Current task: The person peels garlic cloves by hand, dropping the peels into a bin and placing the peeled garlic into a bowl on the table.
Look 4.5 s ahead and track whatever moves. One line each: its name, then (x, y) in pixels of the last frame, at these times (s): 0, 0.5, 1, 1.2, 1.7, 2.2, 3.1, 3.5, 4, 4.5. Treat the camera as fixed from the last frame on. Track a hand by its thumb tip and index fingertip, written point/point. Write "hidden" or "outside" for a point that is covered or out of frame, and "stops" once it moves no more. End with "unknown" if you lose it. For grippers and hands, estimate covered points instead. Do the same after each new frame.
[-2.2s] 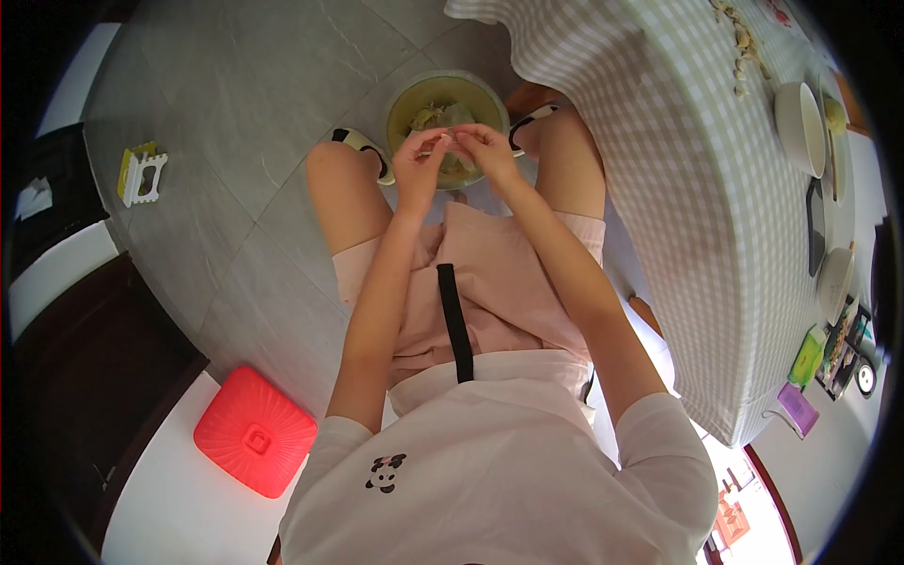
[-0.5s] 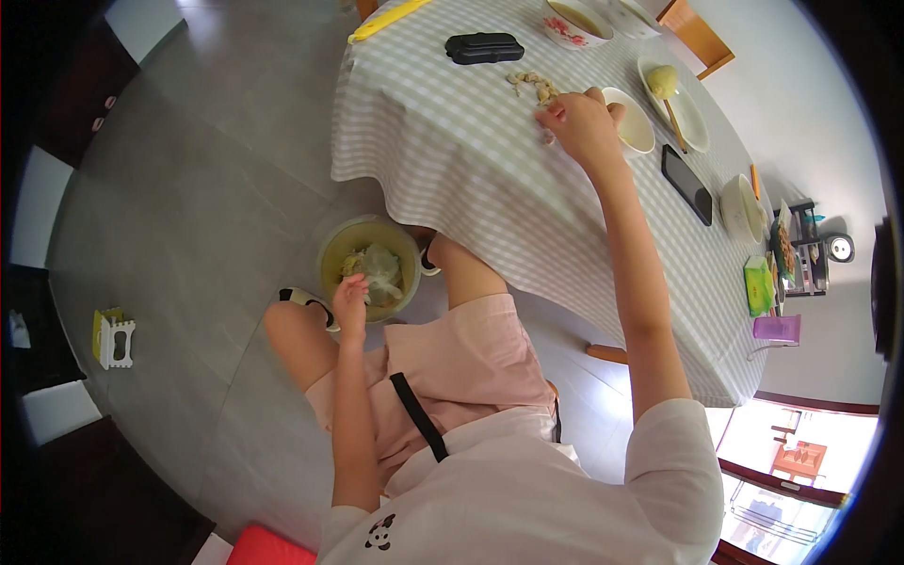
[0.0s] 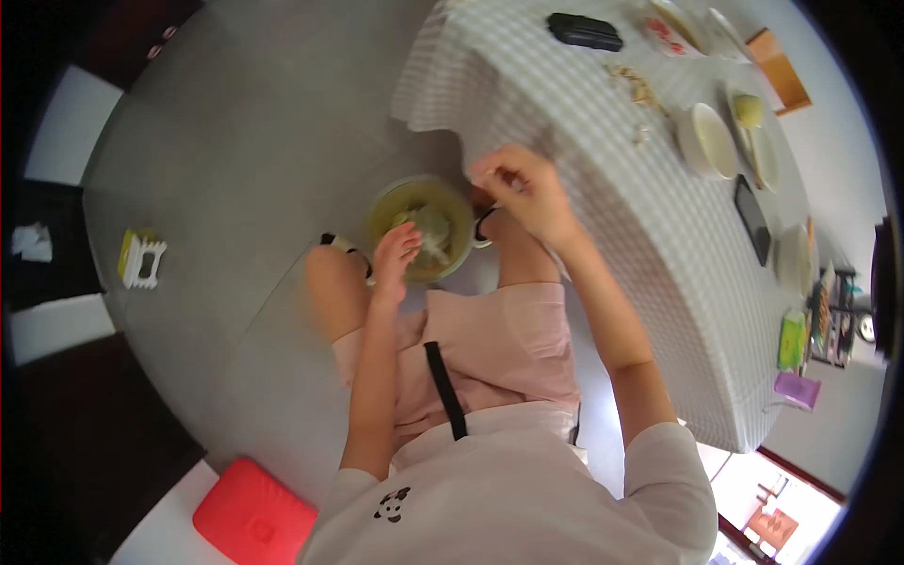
small pale garlic clove: (487, 174) (421, 237) (418, 235) (422, 240) (426, 241) (430, 232) stops
left hand: (401, 234)/(411, 228) (412, 238)/(418, 234) (418, 241)/(422, 238) (419, 245)/(422, 241) (419, 245)/(423, 240) (411, 240)/(415, 237) (421, 238)/(423, 233) stops
right hand: (484, 180)/(479, 169) (423, 243)/(418, 238) (428, 244)/(422, 231) (429, 244)/(428, 239) (433, 242)/(430, 243) (435, 233)/(430, 233) stops

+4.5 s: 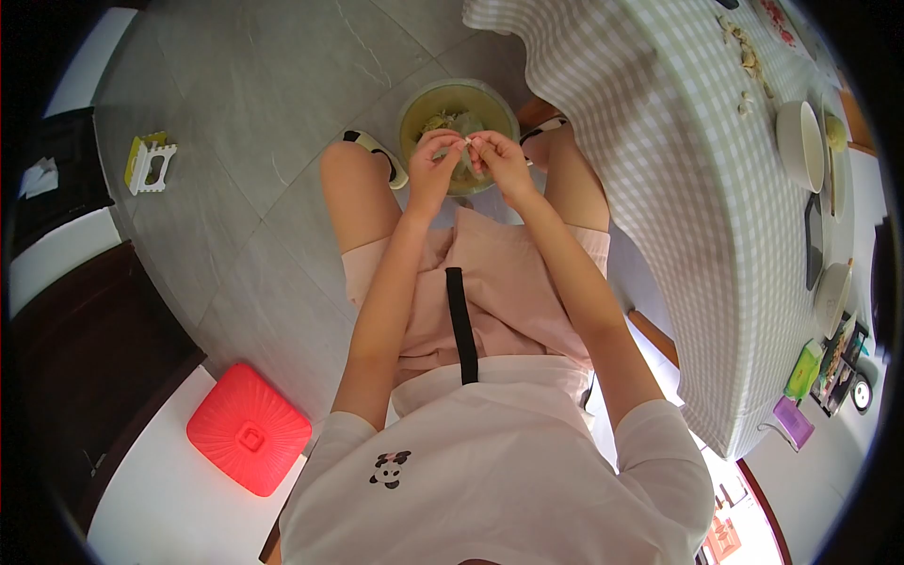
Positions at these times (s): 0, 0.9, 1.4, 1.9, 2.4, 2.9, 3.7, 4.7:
small pale garlic clove: (468, 140) (491, 130) (487, 134) (475, 137) (472, 144) (472, 144) (464, 148) (469, 140)
right hand: (475, 141)/(467, 143) (494, 129)/(482, 137) (492, 134)/(482, 145) (479, 138)/(474, 148) (475, 146)/(473, 152) (476, 144)/(474, 152) (471, 157)/(468, 154) (472, 147)/(467, 149)

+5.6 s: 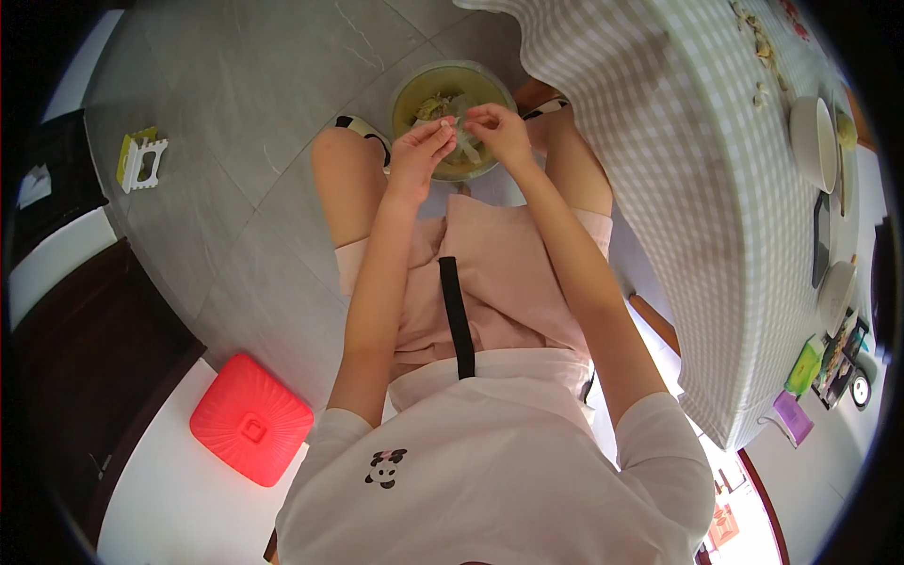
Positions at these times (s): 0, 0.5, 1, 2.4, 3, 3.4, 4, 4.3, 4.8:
small pale garlic clove: (453, 121) (454, 124) (458, 126) (468, 142) (471, 144) (466, 143) (478, 146) stops
left hand: (447, 129)/(448, 121) (455, 132)/(452, 125) (455, 135)/(452, 125) (458, 149)/(460, 137) (463, 155)/(459, 146) (461, 151)/(455, 145) (465, 161)/(467, 138) (463, 163)/(467, 139) (464, 168)/(472, 146)
right hand: (470, 122)/(472, 115) (464, 129)/(459, 124) (463, 131)/(454, 127) (479, 152)/(475, 144) (481, 155)/(482, 151) (477, 155)/(478, 148) (489, 148)/(475, 148) stops

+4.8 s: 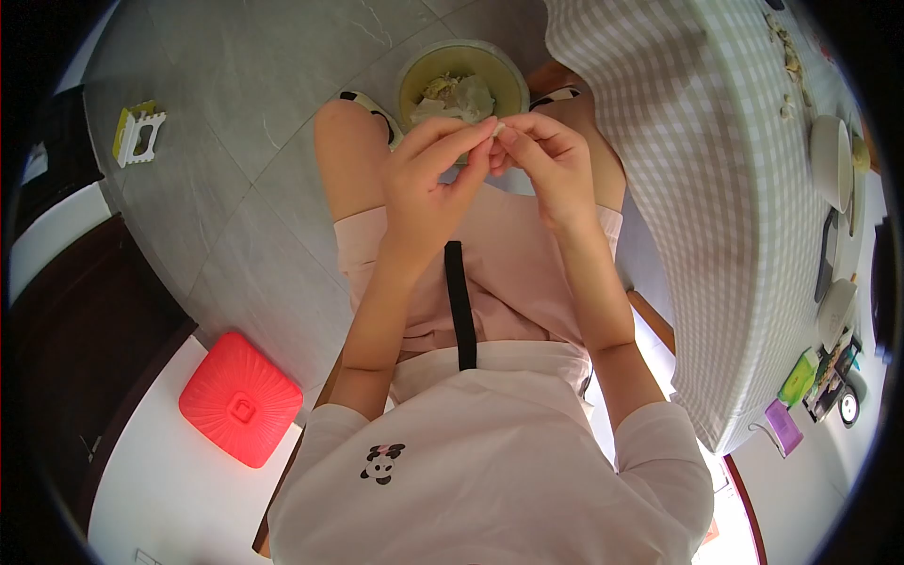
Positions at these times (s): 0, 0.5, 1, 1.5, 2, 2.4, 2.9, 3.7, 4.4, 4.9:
left hand: (482, 147)/(494, 124) (483, 144)/(489, 124) (481, 152)/(487, 136) (477, 142)/(481, 125) (473, 142)/(470, 132) (476, 142)/(470, 135) (479, 140)/(478, 127) (479, 146)/(476, 137) (473, 145)/(472, 134) (475, 149)/(480, 135)
right hand: (506, 133)/(493, 129) (502, 136)/(489, 132) (501, 136)/(491, 134) (499, 136)/(494, 126) (496, 141)/(497, 131) (497, 144)/(496, 136) (497, 146)/(498, 133) stops

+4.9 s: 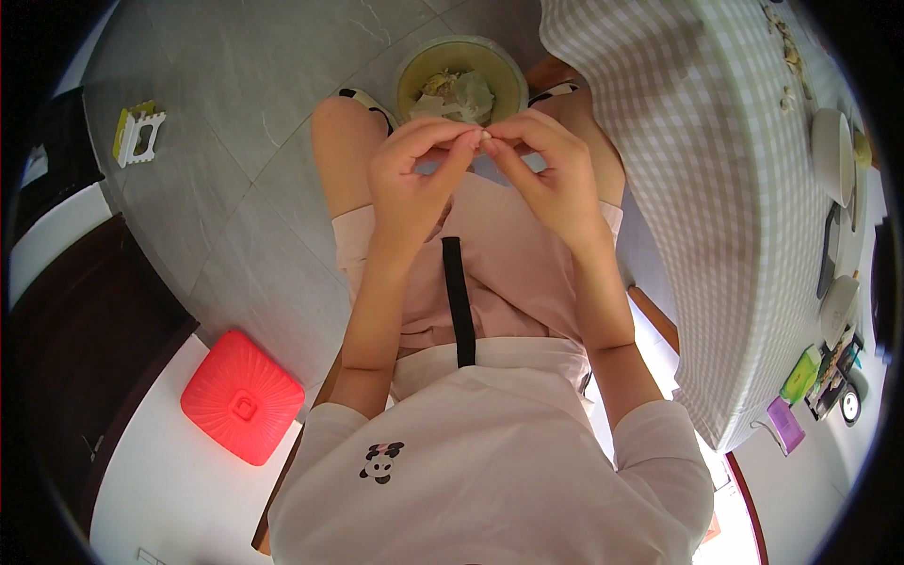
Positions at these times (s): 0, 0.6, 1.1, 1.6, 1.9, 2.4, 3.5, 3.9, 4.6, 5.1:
left hand: (471, 142)/(475, 129) (475, 143)/(477, 132) (475, 143)/(480, 132) (478, 144)/(480, 133) (473, 144)/(474, 133) (480, 147)/(483, 136) stops
right hand: (492, 146)/(493, 135) (497, 154)/(502, 143) (500, 152)/(504, 144) (501, 157)/(509, 149) (500, 153)/(504, 144) (505, 156)/(513, 148) (505, 155)/(511, 147) (507, 156)/(514, 148) (514, 156)/(525, 151) (503, 157)/(506, 146)

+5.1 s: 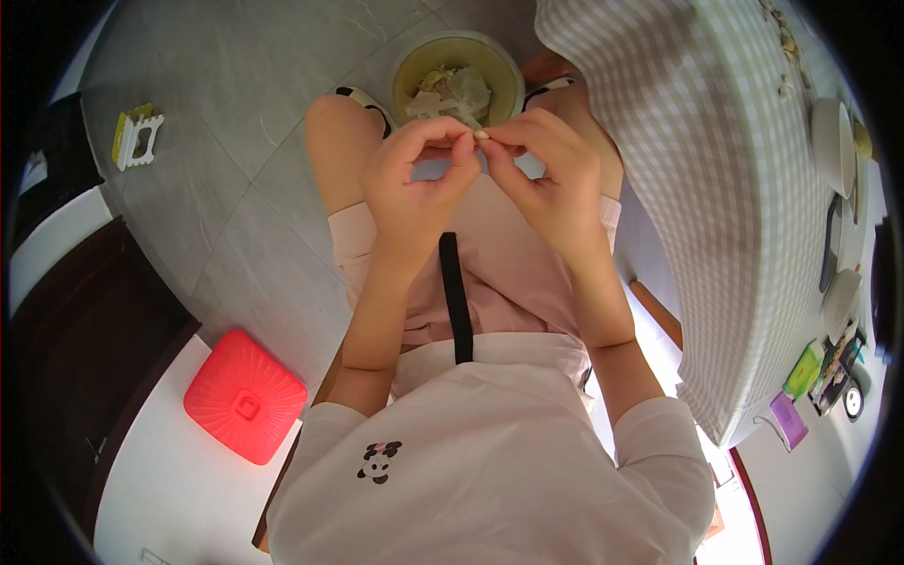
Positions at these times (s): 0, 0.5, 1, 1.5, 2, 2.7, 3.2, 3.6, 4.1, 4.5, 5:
right hand: (493, 149)/(495, 138) (493, 143)/(496, 132) (490, 143)/(489, 137) (494, 138)/(489, 127) (482, 145)/(483, 133) (491, 138)/(491, 120) (500, 136)/(483, 132) (505, 128)/(493, 121) (500, 131)/(483, 125) (478, 139)/(479, 111) (482, 141)/(479, 115)

